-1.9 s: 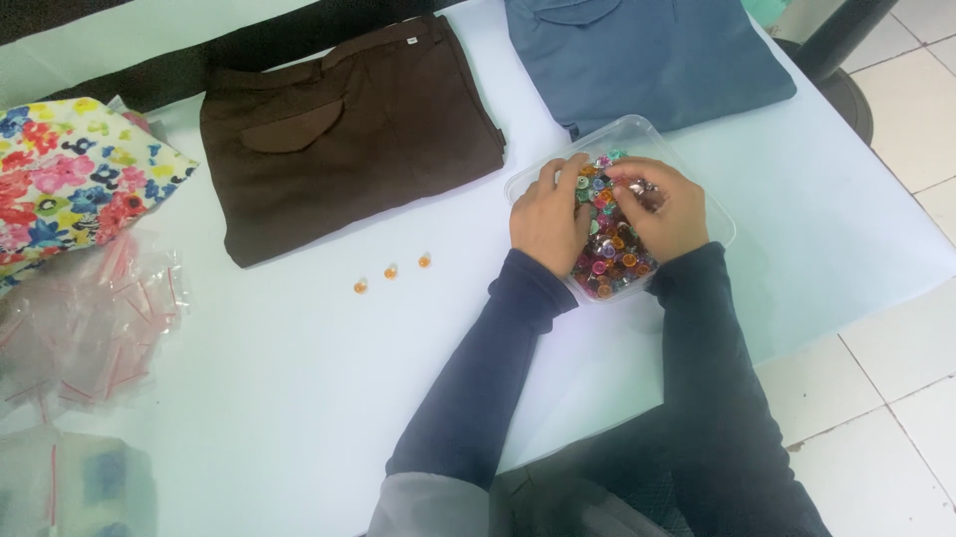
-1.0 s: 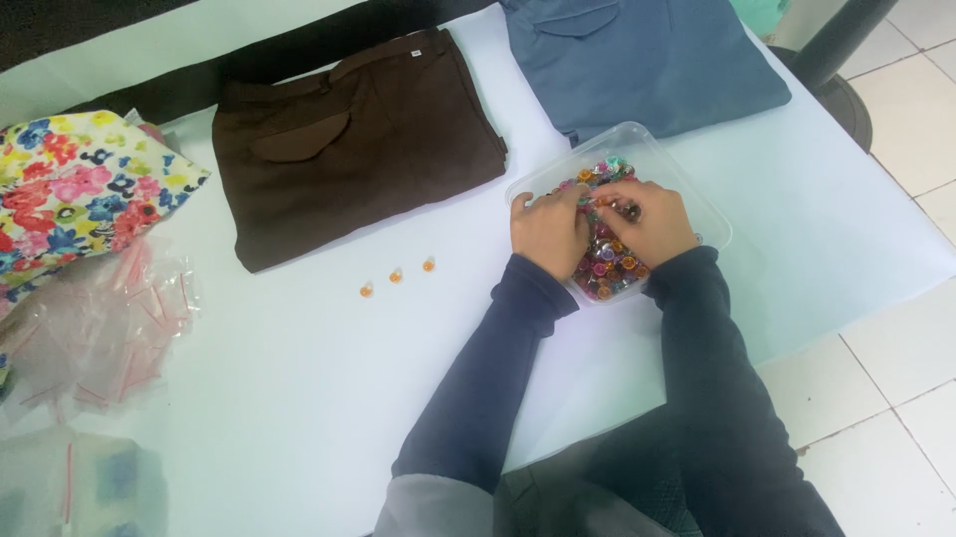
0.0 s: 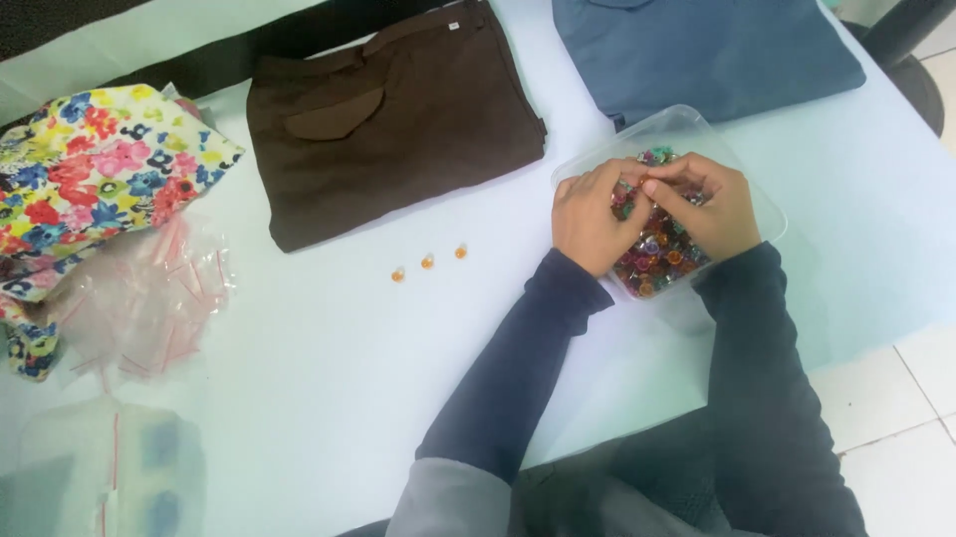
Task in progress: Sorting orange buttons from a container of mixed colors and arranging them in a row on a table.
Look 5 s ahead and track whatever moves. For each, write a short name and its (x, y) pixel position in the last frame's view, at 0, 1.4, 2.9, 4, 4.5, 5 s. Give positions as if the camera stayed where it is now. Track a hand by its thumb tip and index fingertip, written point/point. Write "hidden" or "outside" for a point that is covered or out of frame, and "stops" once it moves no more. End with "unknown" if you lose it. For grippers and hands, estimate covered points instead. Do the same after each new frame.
orange button: (639, 179) (364, 292) stops
left hand: (645, 195)/(644, 177) (360, 299)/(363, 288) (369, 303)/(363, 284) (371, 302)/(365, 293) (382, 313)/(353, 278) (484, 341)/(485, 313)
right hand: (643, 183)/(647, 174) (395, 292)/(396, 269) (430, 274)/(428, 247) (463, 260)/(458, 251) (470, 271)/(464, 241) (503, 315)/(492, 295)

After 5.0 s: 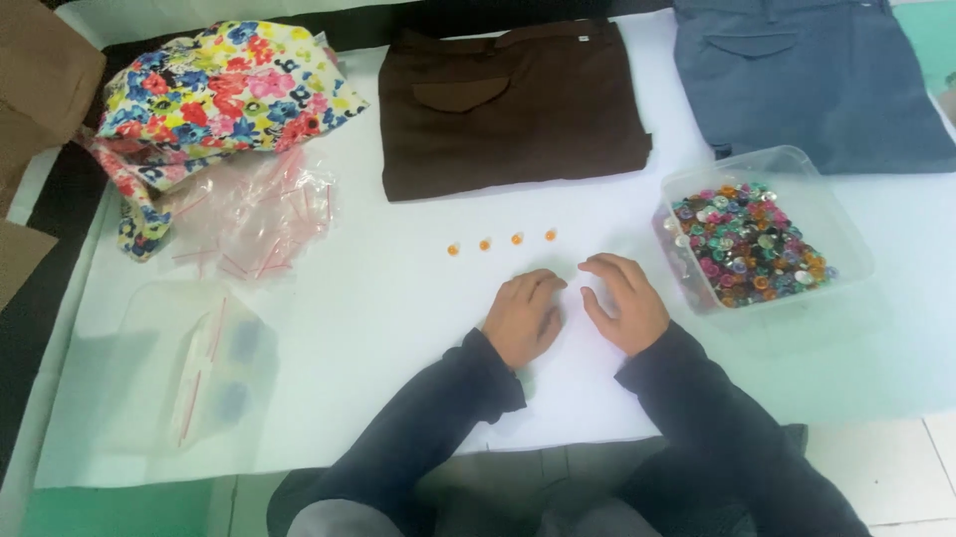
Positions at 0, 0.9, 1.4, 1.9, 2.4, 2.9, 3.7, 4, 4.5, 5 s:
orange button: hidden hidden hidden hidden hidden (765, 196) (765, 197) (765, 197) (750, 198) (576, 246)
left hand: (556, 311)/(563, 286) (720, 260)/(711, 204) (704, 244)/(712, 198) (728, 246)/(723, 210) (732, 225)/(740, 191) (737, 219)/(753, 180) (759, 204)/(763, 193) (762, 201)/(767, 189) (746, 199)/(759, 193) (576, 250)/(575, 248)
right hand: (584, 288)/(580, 266) (709, 286)/(725, 205) (723, 249)/(734, 204) (741, 227)/(752, 190) (766, 202)/(761, 193) (765, 200)/(763, 187) (776, 196)/(769, 184) (768, 200)/(769, 187) (750, 206)/(752, 195) (586, 253)/(586, 247)

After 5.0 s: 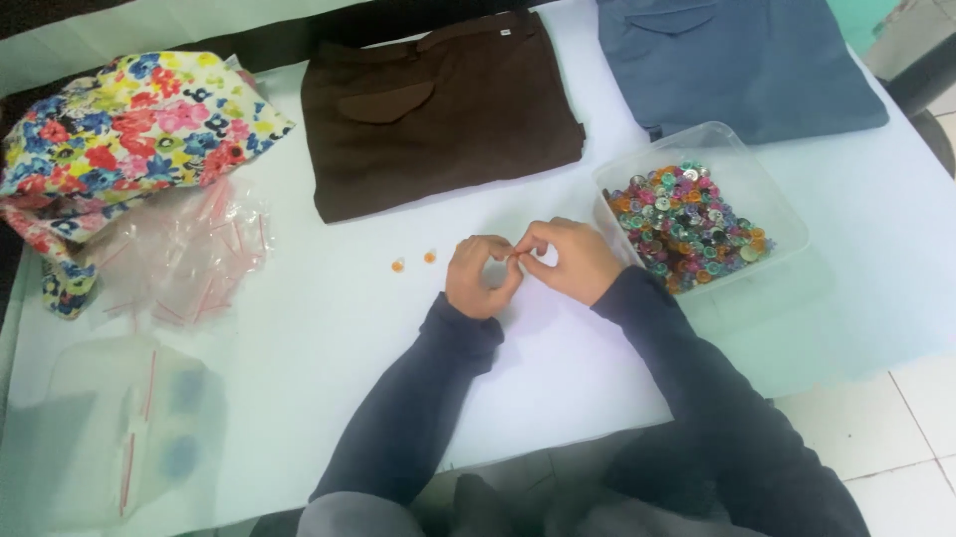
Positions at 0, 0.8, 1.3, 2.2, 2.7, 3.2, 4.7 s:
left hand: (514, 257)/(513, 256) (498, 278)/(496, 266) (499, 278)/(493, 265) (521, 283)/(519, 258) (658, 233)/(663, 186) (638, 227)/(637, 201) (663, 206)/(655, 188)
right hand: (523, 260)/(521, 254) (510, 266)/(506, 258) (513, 271)/(505, 261) (553, 252)/(547, 222) (649, 246)/(658, 192) (660, 241)/(656, 184) (683, 204)/(691, 177)

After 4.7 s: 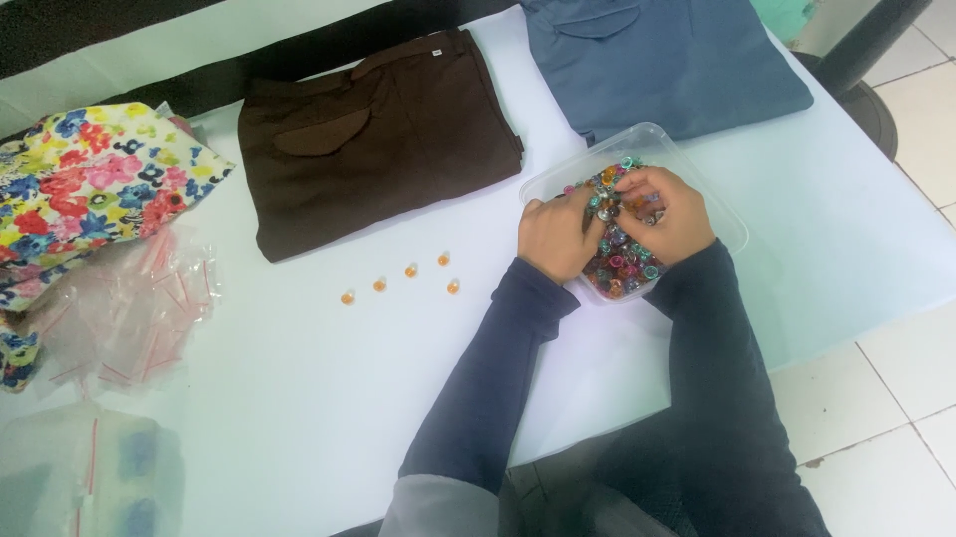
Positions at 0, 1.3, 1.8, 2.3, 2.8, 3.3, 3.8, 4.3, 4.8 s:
orange button: hidden (600, 200) (496, 232) (389, 285) hidden hidden hidden (431, 297) (427, 298)
left hand: (599, 215)/(590, 197) (597, 205)/(595, 196) (492, 235)/(490, 228) (389, 289)/(389, 284) (419, 306)/(420, 301) (420, 299)/(422, 292) (427, 304)/(431, 295) stops
right hand: (616, 211)/(620, 184) (601, 209)/(600, 193) (520, 241)/(494, 235) (428, 295)/(393, 287) (449, 280)/(436, 257) (458, 294)/(454, 284) stops

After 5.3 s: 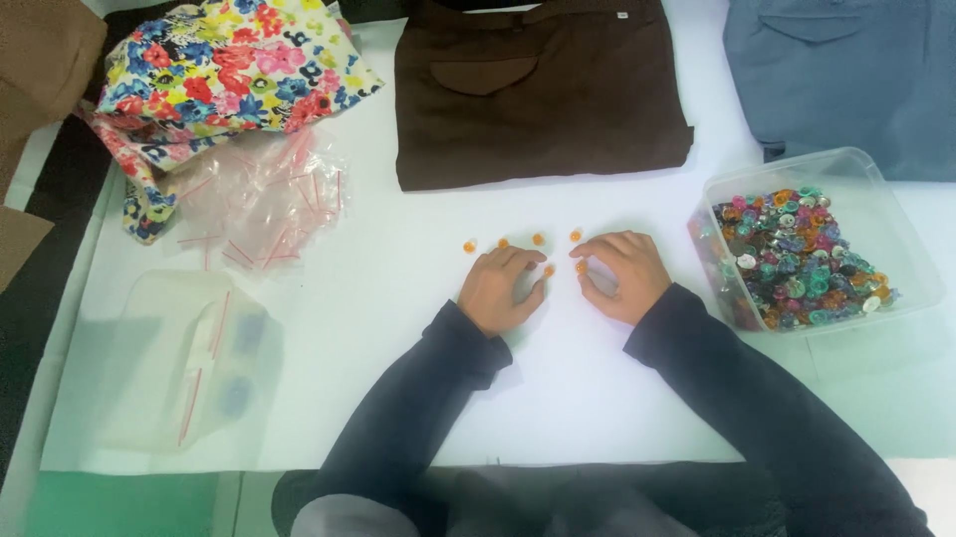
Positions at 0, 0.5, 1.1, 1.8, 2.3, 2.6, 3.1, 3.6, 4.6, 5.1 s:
left hand: (541, 282)/(543, 261) (545, 311)/(539, 293) (772, 290)/(783, 230) (747, 277)/(743, 216) (750, 270)/(746, 232) (761, 270)/(758, 227) (777, 247)/(775, 212) (829, 248)/(823, 223) (807, 250)/(815, 242) (824, 236)/(822, 228)
right hand: (583, 279)/(573, 258) (600, 304)/(600, 270) (787, 266)/(807, 208) (759, 260)/(766, 194) (766, 261)/(772, 214) (767, 254)/(781, 219) (798, 221)/(800, 206) (798, 229)/(796, 208) (795, 240)/(791, 196) (789, 237)/(810, 187)

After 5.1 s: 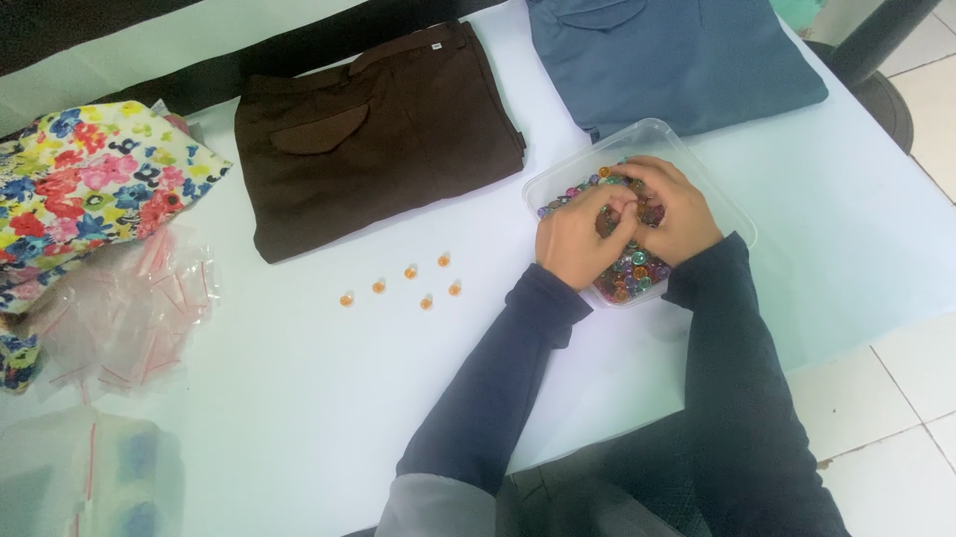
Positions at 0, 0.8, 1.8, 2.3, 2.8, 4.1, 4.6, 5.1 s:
orange button: (632, 203) (590, 197) (392, 308) (389, 311) (387, 311) (384, 311) (386, 311) hidden
left hand: (631, 210)/(630, 203) (587, 205)/(586, 191) (392, 315)/(391, 309) (394, 319)/(391, 306) (396, 322)/(389, 307) (394, 320)/(384, 304) (394, 319)/(384, 304) (417, 325)/(397, 302)
right hand: (614, 216)/(613, 169) (592, 200)/(588, 191) (432, 308)/(419, 293) (430, 303)/(423, 294) (443, 297)/(433, 281) (457, 289)/(460, 282) (465, 288)/(459, 280) (462, 299)/(453, 270)

